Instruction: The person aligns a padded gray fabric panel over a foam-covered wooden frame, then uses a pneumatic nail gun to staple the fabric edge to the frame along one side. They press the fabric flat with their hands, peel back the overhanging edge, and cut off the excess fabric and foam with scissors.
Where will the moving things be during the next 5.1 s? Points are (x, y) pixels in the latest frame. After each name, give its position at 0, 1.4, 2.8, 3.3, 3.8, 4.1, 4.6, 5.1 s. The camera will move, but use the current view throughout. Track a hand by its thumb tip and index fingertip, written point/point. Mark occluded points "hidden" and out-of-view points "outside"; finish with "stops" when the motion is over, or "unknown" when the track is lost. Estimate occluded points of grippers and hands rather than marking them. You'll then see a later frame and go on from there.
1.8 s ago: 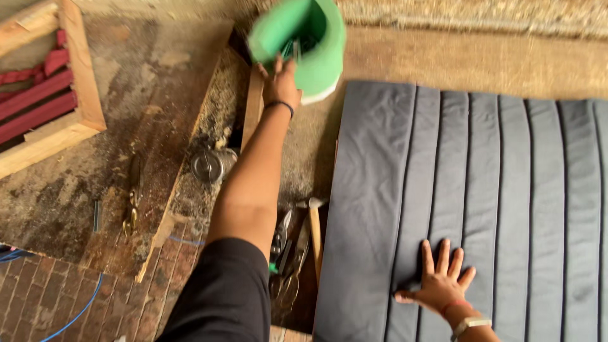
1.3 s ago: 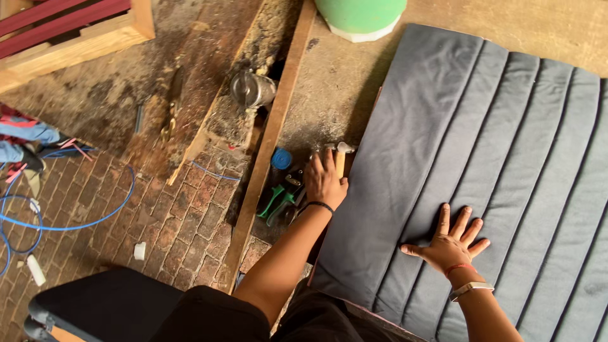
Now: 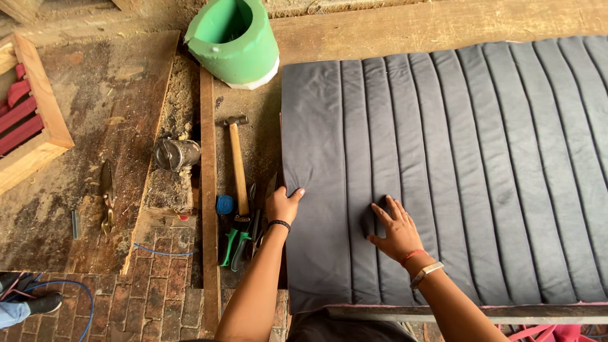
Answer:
gray padded fabric panel: (447, 176) (413, 241) (427, 231) (421, 249) (420, 256) (422, 259) (566, 247) outside
left hand: (303, 192)/(289, 201) (312, 294)/(319, 298) (308, 178)/(295, 179) (313, 307)/(343, 294) (315, 292)/(332, 298) (314, 309)/(343, 306) (417, 283)/(416, 251) outside
right hand: (369, 238)/(373, 203) (361, 298)/(355, 291) (367, 311)/(358, 304) (375, 310)/(369, 296) (379, 308)/(365, 305) (372, 307)/(363, 302) (557, 313)/(548, 302) outside

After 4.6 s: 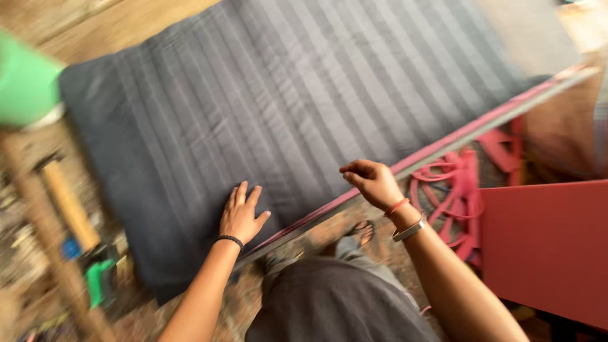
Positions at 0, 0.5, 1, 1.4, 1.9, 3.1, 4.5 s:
gray padded fabric panel: (295, 123) (332, 63) (380, 43) (396, 54) (397, 59) (372, 70) (355, 81)
left hand: (267, 212)/(257, 187) (416, 150)/(414, 121) (497, 119)/(501, 96) (486, 105)/(486, 101) (484, 103)/(482, 99) (486, 110)/(490, 108) (448, 116)/(442, 113)
right hand: (346, 175)/(342, 171) (560, 139)/(556, 134) (580, 85)/(574, 86) (544, 60)/(543, 57) (538, 60)/(538, 56) (564, 49)/(575, 42) (523, 84)/(522, 86)

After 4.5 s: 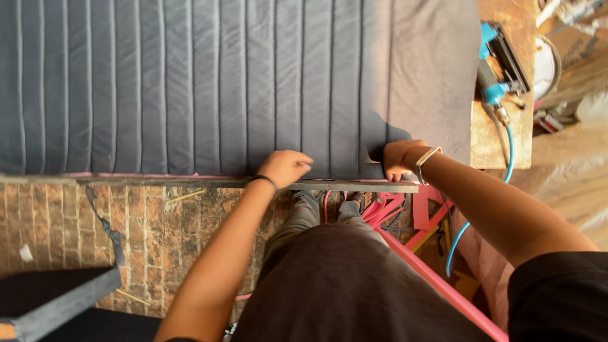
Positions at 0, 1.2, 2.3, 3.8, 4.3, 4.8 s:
gray padded fabric panel: (233, 85) (112, 59) (70, 107) (131, 98) (170, 95) (194, 59)
left hand: (306, 168)/(308, 161) outside (32, 172)/(38, 176) (64, 181)/(76, 162) (174, 193)/(194, 186) (242, 172)/(254, 145)
right hand: (398, 177)/(398, 179) (65, 146)/(70, 147) (49, 168)/(52, 176) (151, 177)/(162, 180) (230, 189)/(243, 182) (259, 196)/(272, 186)

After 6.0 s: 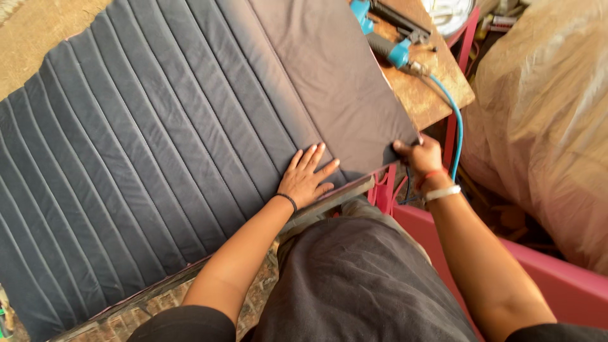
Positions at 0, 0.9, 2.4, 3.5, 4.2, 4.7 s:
gray padded fabric panel: (185, 143) (185, 136) (164, 187) (158, 190) (157, 195) (159, 196)
blue pneumatic staple gun: (385, 33) (385, 33) (385, 33) (385, 33) (247, 134) (275, 208)
left hand: (332, 187)/(337, 161) (210, 195)/(200, 185) (203, 246)/(204, 239) (196, 252)/(200, 248) (201, 248)/(199, 247) (204, 244)/(204, 241)
right hand: (394, 143)/(397, 139) (331, 63)/(334, 43) (204, 202)/(191, 187) (212, 244)/(211, 247) (206, 174)/(203, 149) (221, 236)/(225, 229)

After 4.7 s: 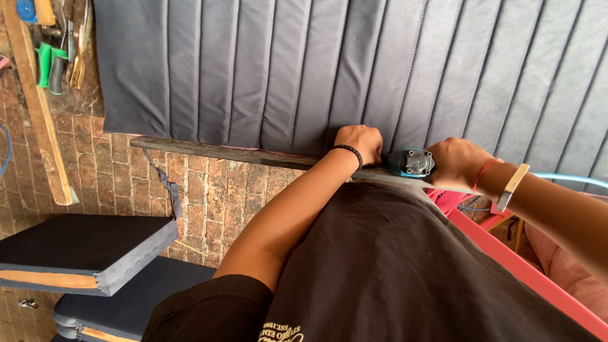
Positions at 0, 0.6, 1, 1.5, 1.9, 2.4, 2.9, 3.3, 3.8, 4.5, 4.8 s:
gray padded fabric panel: (351, 76) (353, 72) (353, 66) (354, 61) (344, 57) (332, 42) (323, 51) (313, 60) (299, 50) (271, 59) (267, 68)
blue pneumatic staple gun: (414, 163) (401, 159) (384, 157) (363, 151) (344, 141) (318, 132) (303, 137) (293, 142) (269, 132) (278, 80) (278, 80)
left hand: (375, 163)/(373, 158) (340, 159)/(327, 140) (342, 157)/(326, 142) (325, 152)/(313, 142) (303, 149)/(287, 140) (276, 139)/(258, 137) (283, 144)/(269, 138) (256, 145)/(244, 138) (234, 118)/(239, 118) (155, 133)/(178, 126) (155, 124)/(166, 130)
right hand: (431, 175)/(429, 168) (415, 173)/(419, 165) (397, 167)/(400, 159) (381, 160)/(385, 156) (360, 154)/(369, 151) (335, 146)/(348, 131) (330, 149)/(341, 141) (320, 155)/(334, 147) (299, 149)/(314, 138) (267, 123)/(267, 116) (240, 133)/(235, 133)

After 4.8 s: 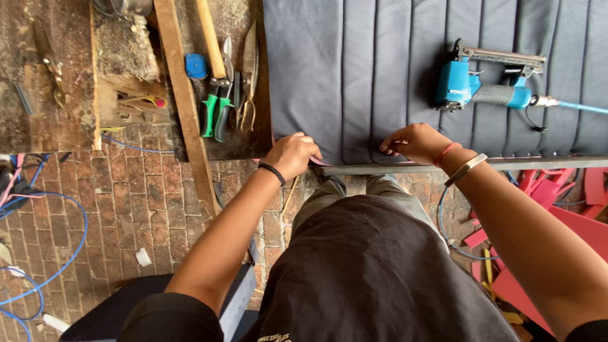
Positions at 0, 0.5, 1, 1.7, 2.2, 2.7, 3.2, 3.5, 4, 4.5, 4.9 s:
gray padded fabric panel: (423, 81) (433, 79) (429, 80) (439, 77) (447, 72) (435, 70) (421, 57) (416, 58) (398, 54) (384, 53) (388, 56)
blue pneumatic staple gun: (485, 81) (485, 81) (482, 82) (452, 148) (445, 147) (416, 145) (392, 140) (374, 139) (346, 138) (338, 134) (338, 136)
left hand: (303, 154)/(314, 158) (310, 165)/(316, 165) (405, 162)/(390, 149) (393, 154)/(387, 147) (387, 161)/(372, 150) (376, 162)/(357, 159) (348, 158)/(331, 159) (341, 151)/(330, 155) (327, 137)/(319, 147) (295, 147)/(296, 173) (310, 141)/(294, 146)
right hand: (394, 148)/(383, 149) (406, 148)/(391, 144) (471, 114)/(471, 73) (465, 167)/(466, 158) (459, 165)/(458, 154) (430, 163)/(433, 149) (408, 158)/(414, 140) (394, 157)/(405, 144) (368, 156)/(378, 135) (362, 153)/(373, 139) (362, 153)/(375, 134)

